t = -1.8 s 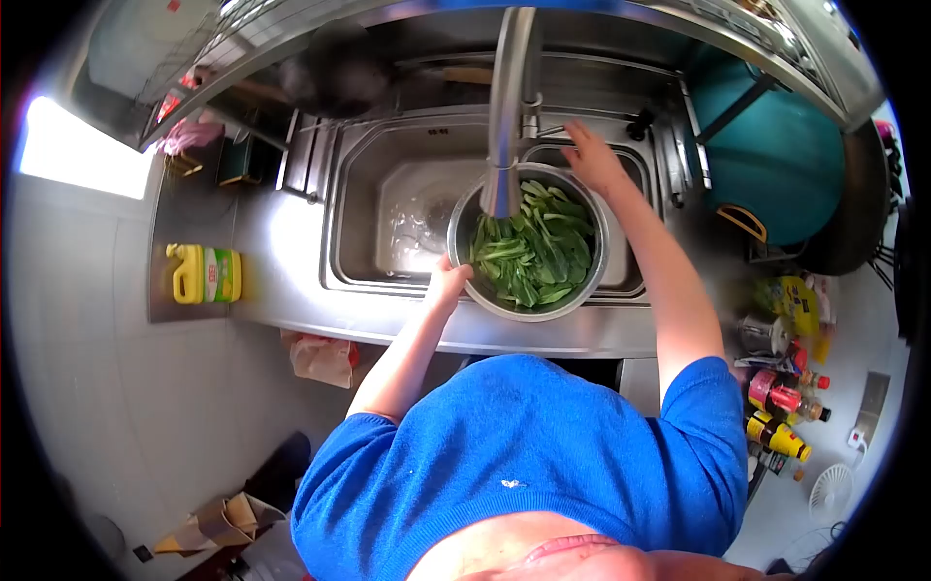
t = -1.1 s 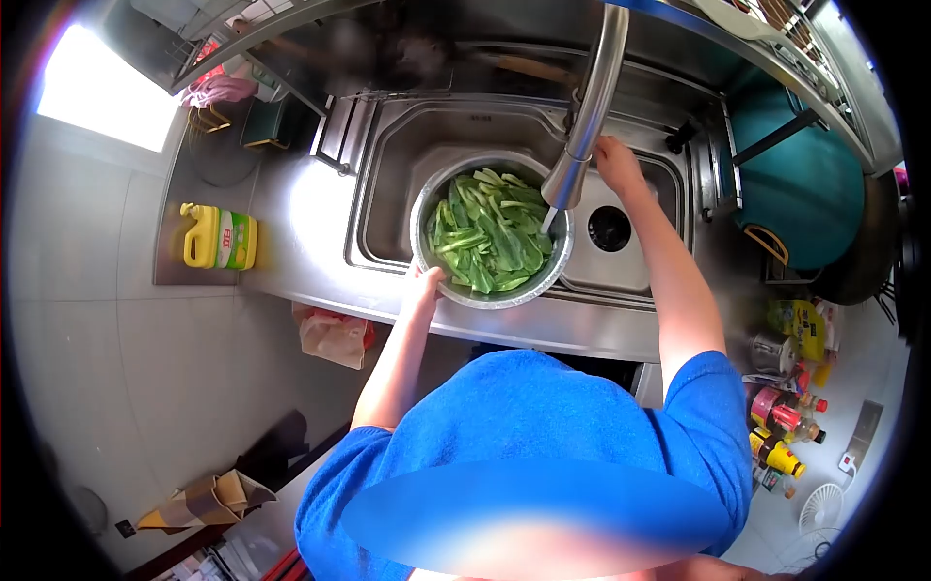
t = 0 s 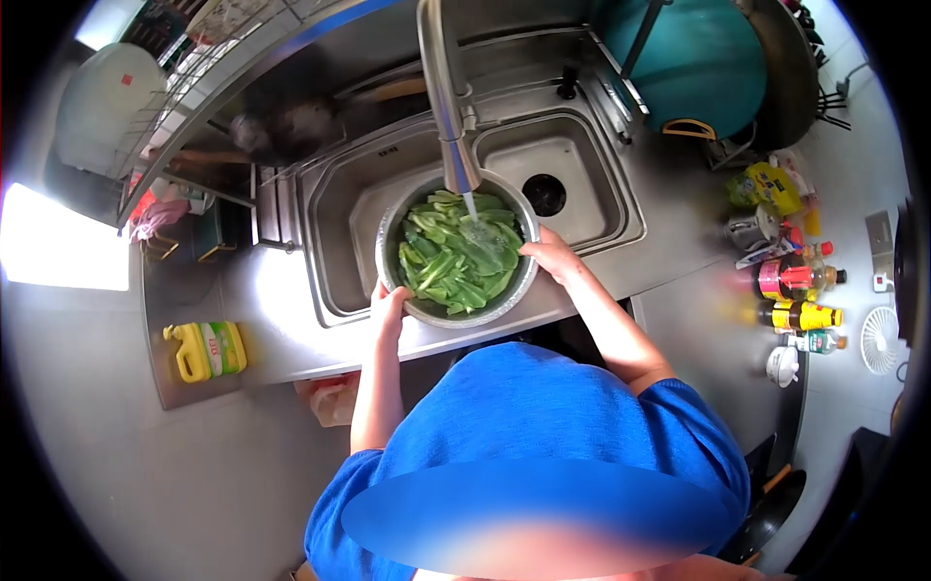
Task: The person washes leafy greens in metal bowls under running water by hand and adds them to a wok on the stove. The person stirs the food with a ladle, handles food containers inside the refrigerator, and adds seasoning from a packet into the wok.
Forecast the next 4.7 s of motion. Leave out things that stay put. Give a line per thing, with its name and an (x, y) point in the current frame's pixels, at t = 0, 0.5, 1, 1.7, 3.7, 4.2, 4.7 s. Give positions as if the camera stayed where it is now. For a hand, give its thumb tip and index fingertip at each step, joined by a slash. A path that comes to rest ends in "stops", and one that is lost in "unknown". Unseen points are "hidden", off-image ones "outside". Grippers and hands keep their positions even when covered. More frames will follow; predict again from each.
small steel bowl: (458, 248) (494, 233) (461, 245) (446, 256) (273, 320) stops
leafy greens: (458, 251) (502, 231) (464, 250) (458, 253) (277, 322) stops
left hand: (407, 292)/(403, 270) (445, 280)/(439, 260) (423, 301)/(409, 279) (407, 304)/(395, 280) unknown
right hand: (521, 250)/(511, 225) (554, 214)/(551, 212) (480, 120)/(484, 113) (511, 211)/(513, 201) unknown

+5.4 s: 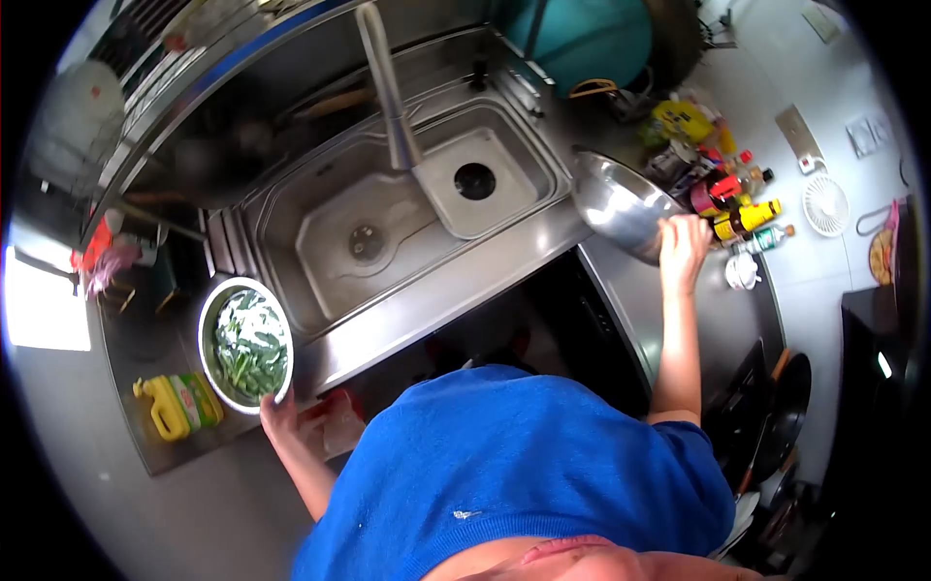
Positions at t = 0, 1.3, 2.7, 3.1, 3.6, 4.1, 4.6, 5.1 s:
small steel bowl: (246, 346) (479, 193) (470, 177) (473, 169) stops
leafy greens: (249, 344) (489, 195) (464, 174) (465, 174) (471, 162) (472, 153) stops
large steel basin: (628, 208) (656, 243) (617, 173) stops
left hand: (268, 392)/(266, 380) (447, 243)/(440, 232) (460, 215)/(449, 222) (451, 184)/(445, 179) (449, 154)/(447, 155) (454, 161)/(453, 149) (465, 166)/(463, 162) (446, 185)/(457, 189)
right hand: (663, 221)/(671, 225) (646, 308)/(645, 306) (472, 200)/(460, 170) (484, 187)/(483, 168) (486, 168)/(486, 164) (471, 164)/(468, 167) (483, 167)/(481, 166) (464, 197)/(461, 195)

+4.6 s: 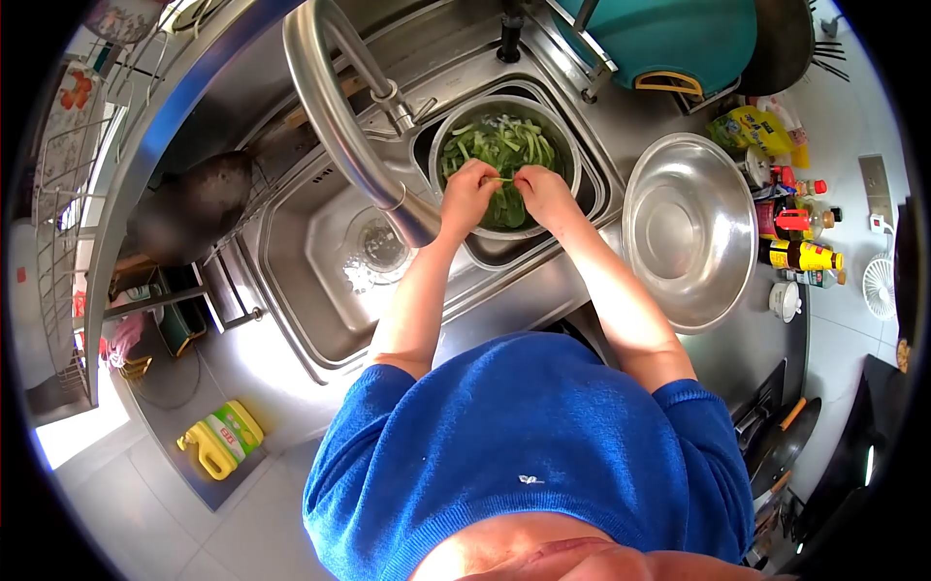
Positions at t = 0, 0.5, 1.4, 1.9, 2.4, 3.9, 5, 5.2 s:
left hand: (498, 182)/(494, 176) (474, 207)/(488, 210) (362, 445)/(361, 442) (470, 238)/(461, 216) (498, 144)/(492, 145) (490, 182)/(469, 168) (488, 144)/(477, 148) (488, 139)/(494, 143)
right hand: (520, 181)/(518, 178) (497, 230)/(493, 225) (511, 168)/(501, 149) (514, 206)/(521, 175) (510, 153)/(518, 148) (521, 192)/(528, 158) (507, 150)/(511, 153) (503, 151)/(508, 151)

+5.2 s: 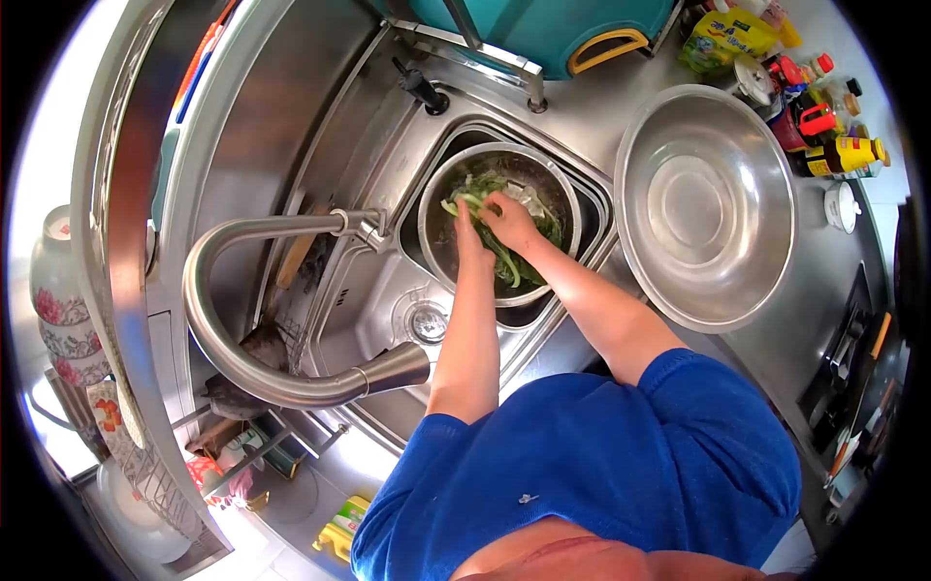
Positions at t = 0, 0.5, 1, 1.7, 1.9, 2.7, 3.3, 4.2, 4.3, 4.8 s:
leafy greens: (496, 231) (499, 234) (498, 234) (496, 234) (498, 233) (499, 230) (499, 214) (482, 207) (470, 200) (456, 201)
left hand: (463, 202)/(474, 199) (474, 213)/(476, 203) (477, 216)/(473, 201) (456, 203)/(474, 209) (461, 206)/(472, 205) (480, 218)/(455, 209) (466, 225)/(478, 207) (464, 207)/(466, 201) (455, 207)/(458, 198) (449, 215)/(450, 203)
right hand: (483, 209)/(489, 204) (500, 212)/(497, 207) (501, 215)/(497, 211) (508, 205)/(502, 206) (511, 201)/(505, 200) (498, 222)/(517, 189) (469, 236)/(480, 206) (483, 219)/(490, 194) (478, 222)/(486, 192) (474, 231)/(477, 197)

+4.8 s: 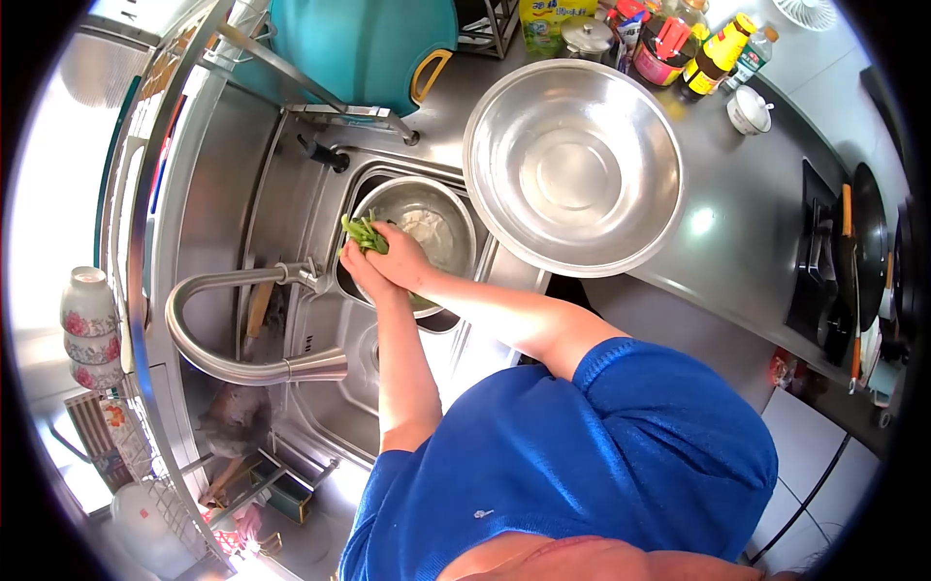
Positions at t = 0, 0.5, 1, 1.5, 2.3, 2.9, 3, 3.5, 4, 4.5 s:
small steel bowl: (416, 241) (416, 241) (416, 241) (416, 241) (416, 241) (419, 245) (418, 247) (440, 274) (393, 327) (362, 402)
leafy greens: (367, 235) (404, 165) (569, 190) stops
left hand: (351, 244)/(354, 236) (384, 181)/(373, 168) (541, 191)/(536, 180) (385, 242)/(383, 227) (436, 285)/(428, 280) (428, 298)/(427, 293) (424, 304)/(424, 300) (434, 343)/(433, 337) (401, 393)/(388, 383) (380, 459)/(352, 456)
right hand: (368, 250)/(369, 225) (409, 206)/(408, 156) (566, 190)/(563, 163) (430, 274)/(425, 266) (566, 180)/(563, 157) (437, 299)/(433, 294) (439, 297)/(435, 293) (416, 302)/(410, 296) (415, 257)/(417, 261) (382, 329)/(382, 346)

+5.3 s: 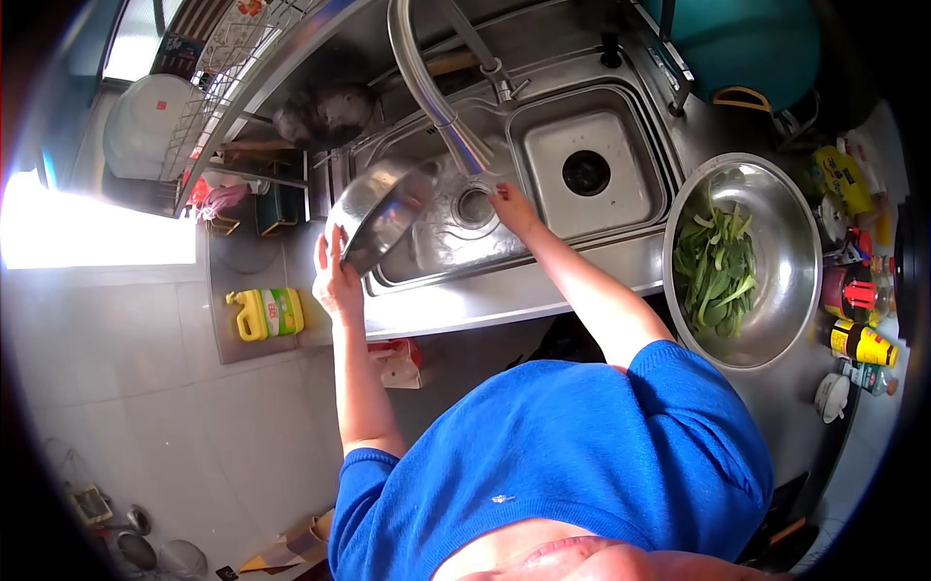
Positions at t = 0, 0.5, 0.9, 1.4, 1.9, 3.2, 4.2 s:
small steel bowl: (381, 215) (352, 215) (418, 209) (584, 171) hidden (587, 161) (587, 161)
leafy greens: (714, 269) (714, 269) (714, 269) (713, 270) (568, 304) (445, 234) (464, 229)
large steel basin: (742, 261) (742, 261) (742, 261) (740, 261) (571, 285) (421, 217) (434, 222)
metal faucet lever: (519, 87) (519, 87) (519, 87) (519, 87) hidden (508, 104) (493, 100)
left hand: (340, 265)/(333, 226) (325, 265)/(311, 234) (384, 256)/(380, 241) (531, 197)/(527, 174) (425, 264)/(440, 254) (405, 289)/(408, 279) (412, 291)/(414, 279)
right hand: (488, 194)/(495, 187) (501, 209)/(498, 201) (557, 283)/(553, 285) (729, 345)/(722, 335) (632, 372)/(642, 327) (512, 111)/(516, 101) (429, 206)/(421, 172)

